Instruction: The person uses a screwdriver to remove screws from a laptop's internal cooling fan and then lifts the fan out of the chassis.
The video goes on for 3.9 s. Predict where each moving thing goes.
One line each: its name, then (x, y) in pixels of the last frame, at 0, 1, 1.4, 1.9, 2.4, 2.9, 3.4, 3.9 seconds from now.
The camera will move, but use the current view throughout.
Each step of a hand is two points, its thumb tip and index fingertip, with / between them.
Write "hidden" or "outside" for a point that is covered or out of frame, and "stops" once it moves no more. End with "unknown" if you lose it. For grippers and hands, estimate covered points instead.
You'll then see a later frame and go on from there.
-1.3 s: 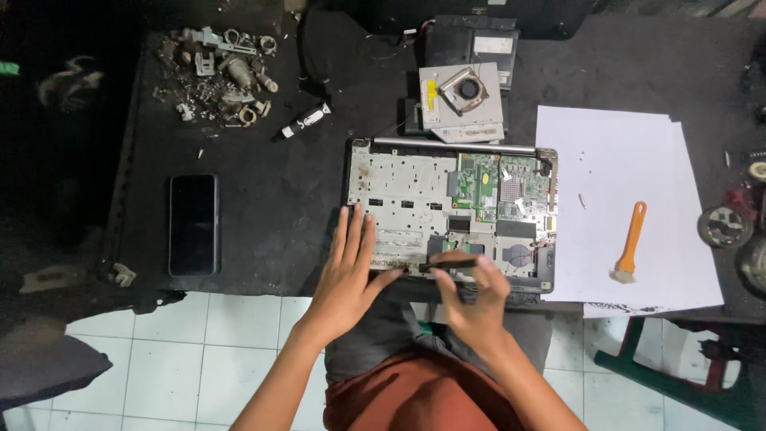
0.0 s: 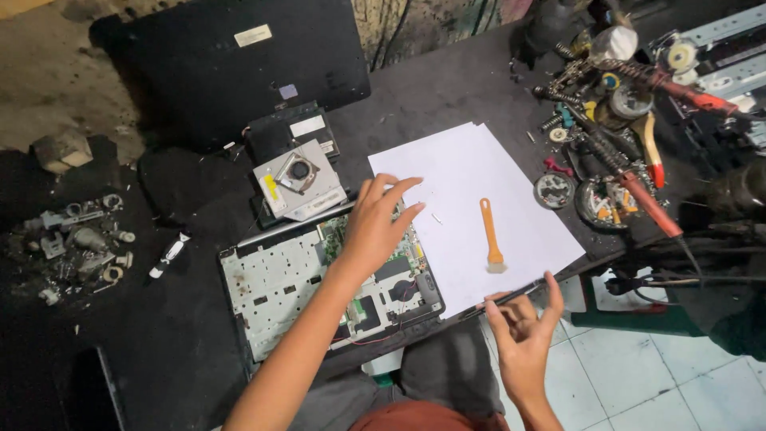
black precision screwdriver: (512, 296) (437, 256) (418, 273) stops
orange-handled brush: (491, 236) (491, 236) (491, 236) (489, 226) (474, 227) (385, 271) (369, 285) (378, 280)
narrow black laptop speaker: hidden hidden (255, 331) (286, 317) (286, 322) (285, 324) (282, 328) (283, 305)
angular black laptop speaker: (405, 291) (405, 291) (389, 280) (322, 289) stops
left hand: (417, 209)/(416, 184) (245, 346)/(225, 358) (264, 332)/(266, 323) (305, 311)/(307, 303) (306, 312)/(306, 318) (307, 315)/(308, 307) (304, 313)/(304, 316) (287, 306)/(288, 294)
right hand: (493, 306)/(549, 272) (414, 291)/(445, 290) (395, 281)/(423, 264) (477, 242)/(501, 255) (462, 250)/(465, 253) (369, 275)/(371, 280) (350, 293)/(351, 298) (356, 286)/(356, 292)

